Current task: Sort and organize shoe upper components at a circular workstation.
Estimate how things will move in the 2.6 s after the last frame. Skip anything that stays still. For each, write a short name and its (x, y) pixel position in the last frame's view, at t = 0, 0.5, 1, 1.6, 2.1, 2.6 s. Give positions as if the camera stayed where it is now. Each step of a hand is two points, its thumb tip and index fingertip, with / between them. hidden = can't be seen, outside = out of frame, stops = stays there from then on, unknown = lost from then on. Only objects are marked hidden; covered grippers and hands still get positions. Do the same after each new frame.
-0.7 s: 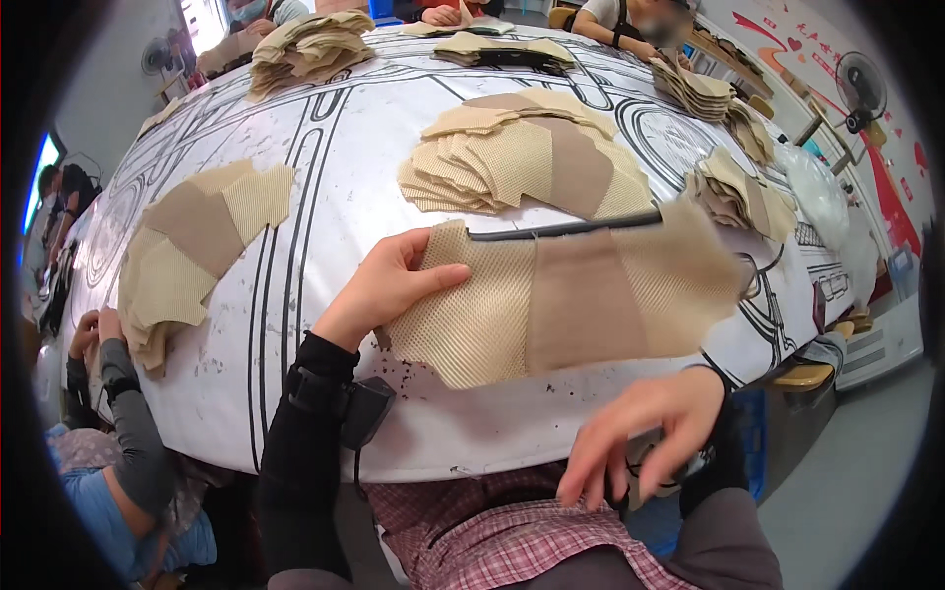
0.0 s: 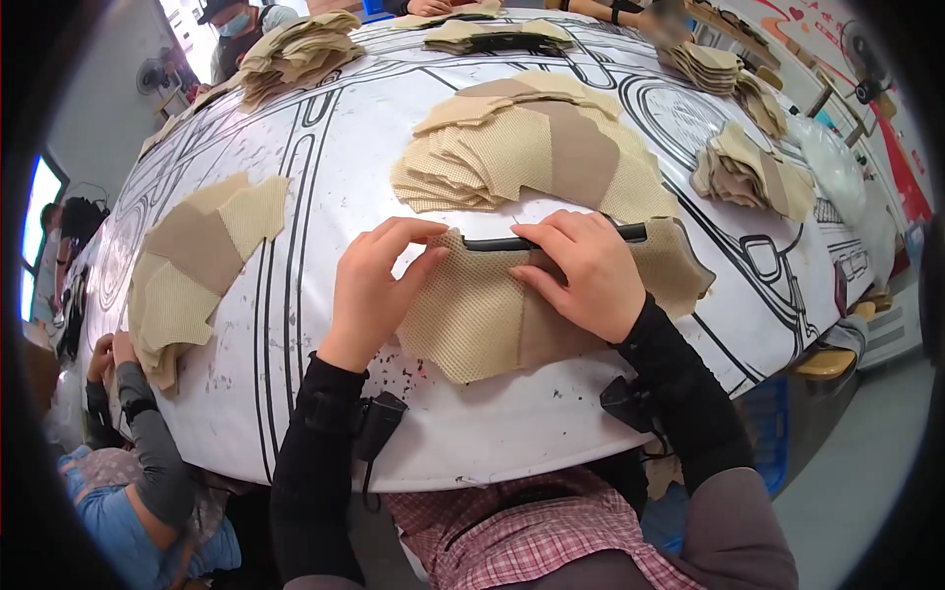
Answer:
beige mesh shoe upper with brown panel and black trim: (543, 307) (541, 315) (542, 311) (540, 334) (542, 321) (556, 300)
left hand: (436, 255)/(438, 231) (431, 248)/(432, 236) (455, 269)/(461, 262) (444, 254)/(456, 234) (401, 221)/(415, 203) (413, 253)/(427, 213)
right hand: (522, 273)/(527, 239) (516, 276)/(518, 240) (517, 267)/(520, 239) (504, 293)/(495, 254) (500, 273)/(501, 253) (522, 242)/(522, 226)

